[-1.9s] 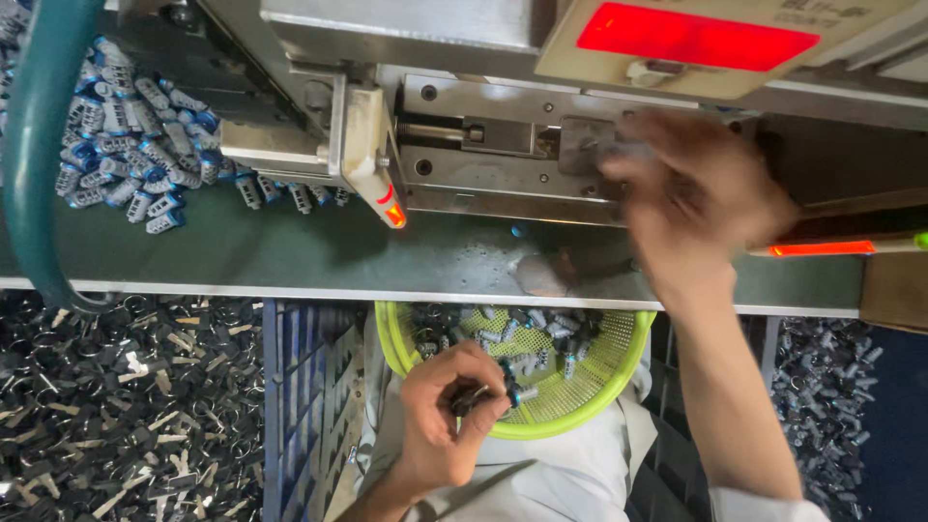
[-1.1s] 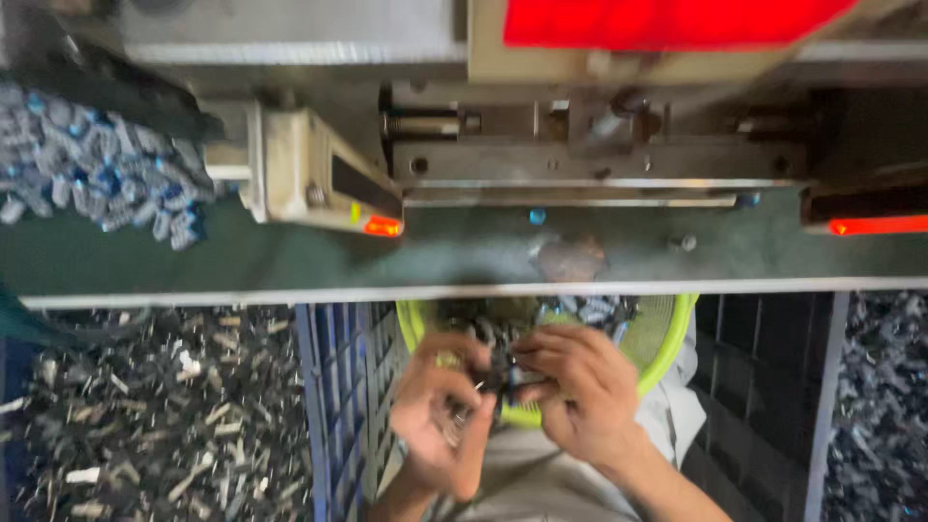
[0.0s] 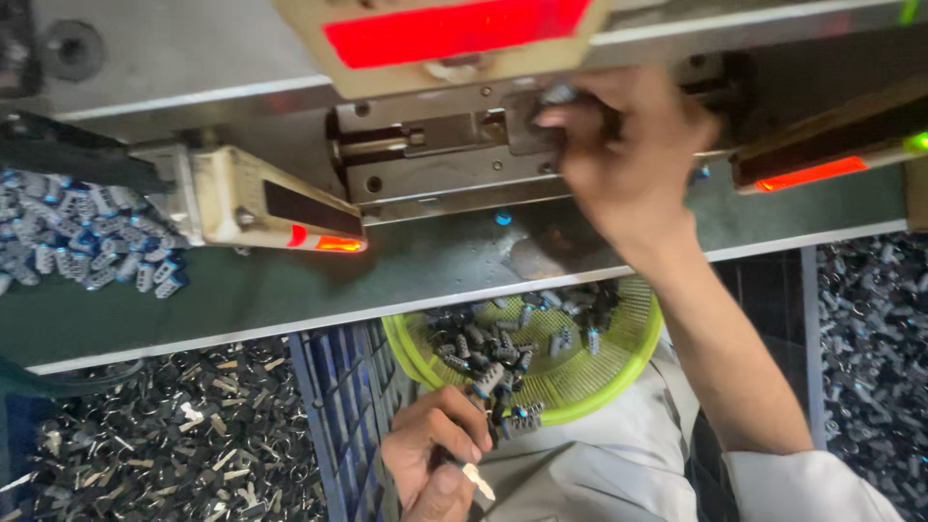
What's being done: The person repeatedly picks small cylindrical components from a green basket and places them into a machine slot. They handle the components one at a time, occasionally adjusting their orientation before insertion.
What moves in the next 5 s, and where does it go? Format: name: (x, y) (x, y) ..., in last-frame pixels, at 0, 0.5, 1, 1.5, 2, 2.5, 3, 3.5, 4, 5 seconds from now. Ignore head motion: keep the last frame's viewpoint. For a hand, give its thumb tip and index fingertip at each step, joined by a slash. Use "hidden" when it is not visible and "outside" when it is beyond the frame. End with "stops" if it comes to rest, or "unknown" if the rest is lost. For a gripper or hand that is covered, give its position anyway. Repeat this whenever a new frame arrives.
grey lock cylinder with blue cap: (558, 96) (548, 112) (548, 112) hidden hidden hidden hidden hidden hidden hidden
grey lock cylinder with blue cap: (523, 419) (533, 420) (550, 348) (583, 324) (581, 93) (548, 109) (548, 109) hidden hidden hidden
grey lock cylinder with blue cap: hidden hidden hidden hidden (520, 346) (527, 350) (536, 351) (673, 217) (546, 117) (540, 122)
bunch of black-headed keys: (461, 467) (480, 437) (500, 377) (501, 404) (473, 373) (475, 368) (497, 375) (485, 371) (497, 390) (501, 371)
left hand: (449, 480)/(468, 454) (499, 439)/(489, 433) (526, 378)/(507, 350) (513, 420)/(527, 396) (478, 374)/(455, 362) (503, 370)/(480, 346) (515, 370)/(496, 359) (491, 379)/(477, 338) (523, 397)/(507, 379) (515, 370)/(525, 350)
right hand: (589, 99)/(593, 82) (536, 343)/(527, 306) (563, 346)/(560, 334) (579, 323)/(593, 316) (585, 78)/(606, 83) (534, 343)/(539, 300) (546, 352)/(558, 341) (665, 205)/(732, 197) (576, 92)/(569, 97) (553, 350)/(575, 340)

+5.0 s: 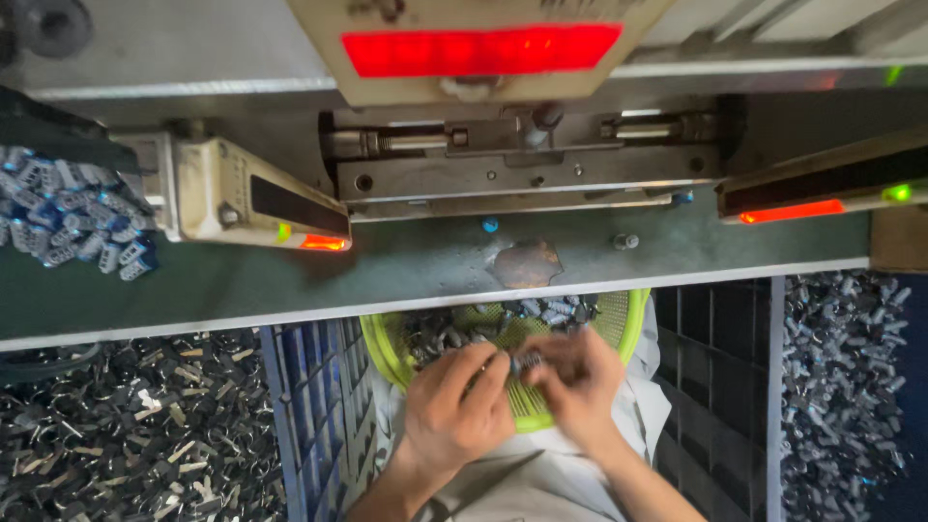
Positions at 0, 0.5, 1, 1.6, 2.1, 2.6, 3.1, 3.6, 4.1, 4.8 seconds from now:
grey lock cylinder with blue cap: (525, 361) (545, 336) (550, 129) (534, 128) (534, 128) hidden hidden hidden hidden hidden
grey lock cylinder with blue cap: hidden hidden (490, 390) (482, 376) (513, 389) (587, 289) (528, 122) (521, 133) (521, 133) hidden
grey lock cylinder with blue cap: hidden hidden hidden hidden hidden hidden hidden (487, 361) (508, 380) (518, 127)
bunch of black-headed keys: (476, 380) (471, 454) (459, 443) (437, 435) (470, 426) hidden hidden hidden hidden hidden
left hand: (490, 379)/(502, 361) (501, 414)/(498, 414) (425, 437)/(437, 461) (452, 427)/(458, 437) (493, 414)/(486, 408) (216, 448)/(189, 419) (480, 381)/(486, 358) (459, 384)/(467, 352) (500, 400)/(493, 371) (426, 409)/(439, 405)
right hand: (529, 360)/(551, 351) (550, 337)/(565, 325) (590, 124)/(577, 109) (518, 392)/(522, 353) (526, 409)/(545, 392) (591, 297)/(616, 293) (559, 117)/(554, 118) (519, 373)/(503, 345) (525, 381)/(525, 369) (547, 108)/(549, 107)

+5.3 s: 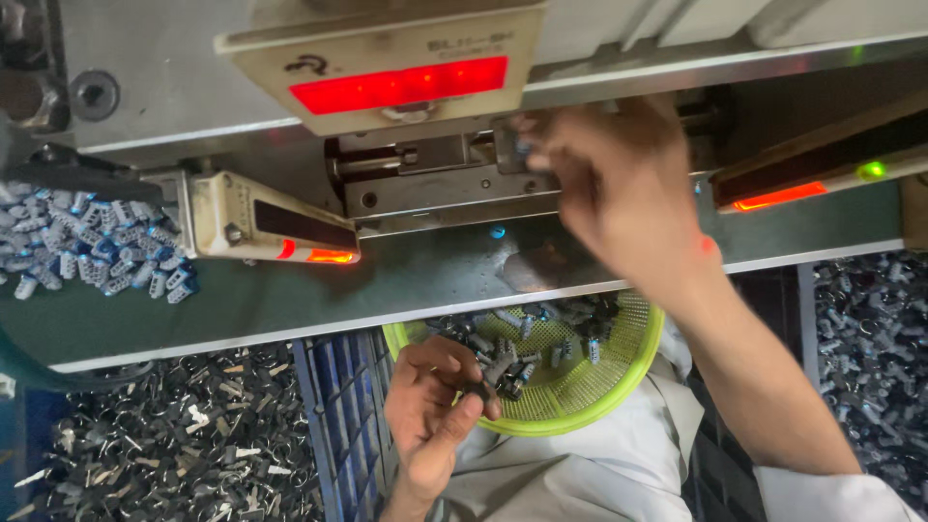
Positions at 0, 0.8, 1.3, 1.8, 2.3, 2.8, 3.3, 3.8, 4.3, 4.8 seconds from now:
grey lock cylinder with blue cap: (497, 367) (528, 372) (539, 145) (514, 135) (518, 146) (518, 146) hidden hidden hidden hidden
grey lock cylinder with blue cap: hidden hidden hidden hidden (535, 404) (569, 370) (532, 135) (521, 140) (521, 140) hidden
grey lock cylinder with blue cap: hidden hidden hidden hidden hidden hidden (510, 381) (522, 380) (534, 388) (519, 136)
left hand: (473, 405)/(453, 371) (494, 408)/(498, 391) (483, 422)/(475, 400) (511, 425)/(506, 421) (517, 412)/(512, 395) (528, 421)/(522, 414) (470, 400)/(474, 411) (499, 397)/(493, 386) (515, 408)/(506, 400) (498, 374)/(492, 376)
right hand: (564, 169)/(538, 157) (527, 376)/(548, 359) (563, 156)/(548, 140) (586, 193)/(558, 175) (556, 409)/(537, 393) (570, 367)/(580, 354) (566, 115)/(559, 112) (532, 373)/(539, 341) (535, 376)/(558, 368) (553, 150)/(532, 125)

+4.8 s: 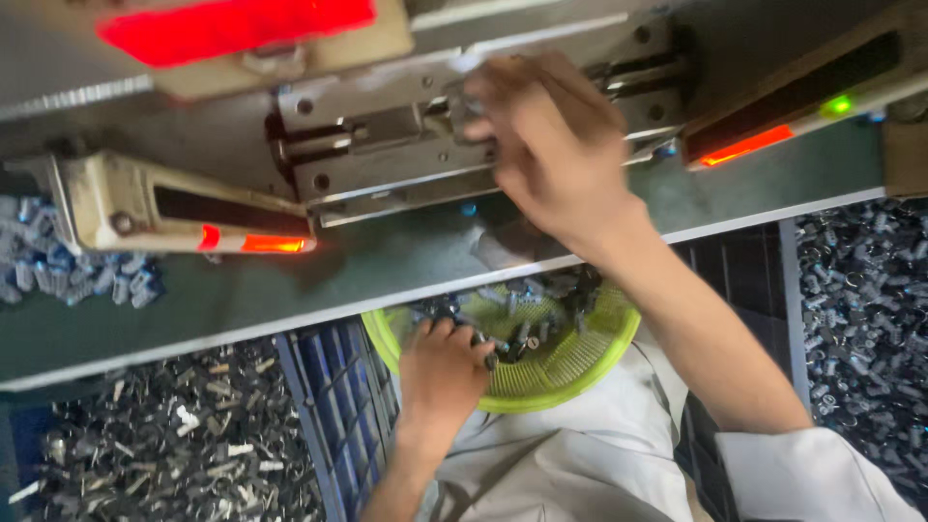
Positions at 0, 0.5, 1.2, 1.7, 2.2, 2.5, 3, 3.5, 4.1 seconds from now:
grey lock cylinder with blue cap: hidden (511, 344) (529, 365) (495, 102) (483, 106) (483, 106) hidden hidden hidden
grey lock cylinder with blue cap: hidden hidden hidden hidden (493, 347) (513, 366) (505, 349) (480, 97) (466, 120)
left hand: (484, 354)/(479, 356) (503, 358)/(504, 341) (513, 386)/(504, 376) (417, 405)/(454, 404) (432, 392)/(468, 405) (467, 376)/(454, 358) (467, 400)/(465, 385) (475, 377)/(484, 353) (465, 384)/(475, 368)
right hand: (512, 117)/(483, 90) (546, 206)/(513, 186) (536, 368)/(547, 354) (530, 122)/(520, 96) (527, 239)/(497, 222) (508, 367)/(499, 346) (501, 354)/(517, 331) (514, 85)/(495, 74) (521, 354)/(524, 326)

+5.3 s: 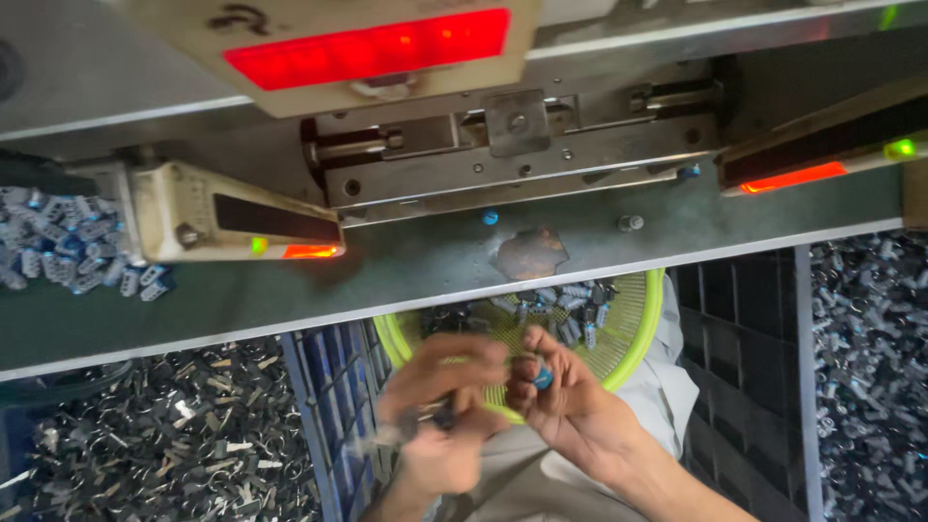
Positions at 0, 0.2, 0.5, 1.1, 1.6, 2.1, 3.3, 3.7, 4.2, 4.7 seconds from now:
grey lock cylinder with blue cap: (542, 377) (540, 400) (529, 384) (525, 109) (515, 125) (515, 125) hidden hidden hidden hidden
grey lock cylinder with blue cap: hidden hidden hidden hidden hidden (496, 363) (511, 115) (516, 117) (524, 120) (524, 120)
bunch of black-headed keys: (428, 418) (473, 423) (491, 421) (455, 399) (412, 418) (450, 397) hidden hidden hidden hidden
left hand: (502, 410)/(484, 378) (538, 406)/(534, 368) (520, 401)/(528, 367) (502, 382)/(493, 393) (464, 392)/(459, 398) (484, 376)/(473, 357) (460, 233)/(457, 194) outside outside outside
right hand: (544, 396)/(533, 345) (539, 415)/(533, 372) (533, 380)/(528, 369) (561, 124)/(555, 106) (586, 221)/(564, 207) (527, 369)/(521, 365) (530, 148)/(527, 138) (497, 130)/(495, 75) (515, 328)/(517, 337) (486, 368)/(494, 370)

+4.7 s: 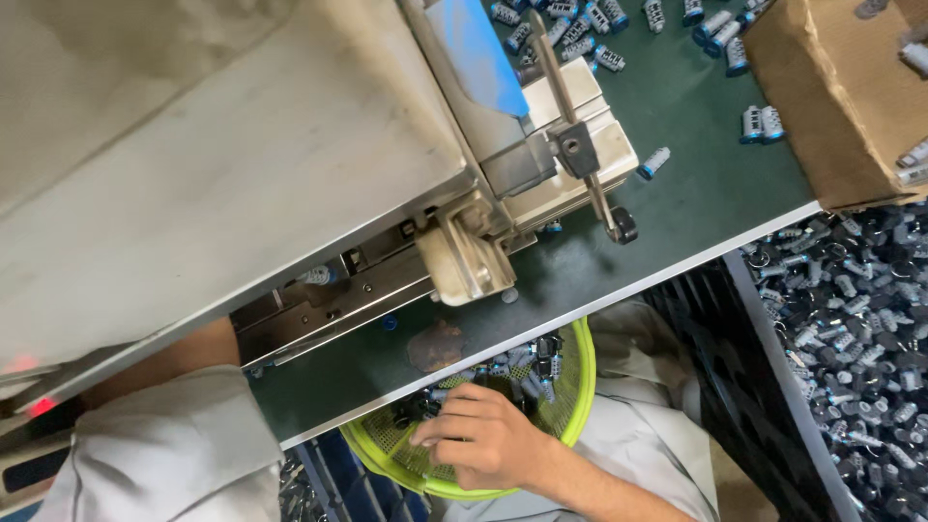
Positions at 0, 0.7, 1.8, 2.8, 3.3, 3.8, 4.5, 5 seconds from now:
grey lock cylinder with blue cap: hidden hidden hidden hidden (517, 418) (892, 235) hidden hidden
left hand: (136, 56)/(128, 69) (139, 62)/(130, 75) (142, 89)/(130, 103) (252, 205)/(250, 212) (393, 460)/(428, 425) (543, 375)/(531, 368) (590, 361)/(579, 342) (543, 365)/(531, 332)
right hand: (449, 450)/(449, 453) (452, 445)/(448, 447) (458, 427)/(449, 436) (461, 385)/(466, 375) (499, 410)/(506, 387) outside unknown

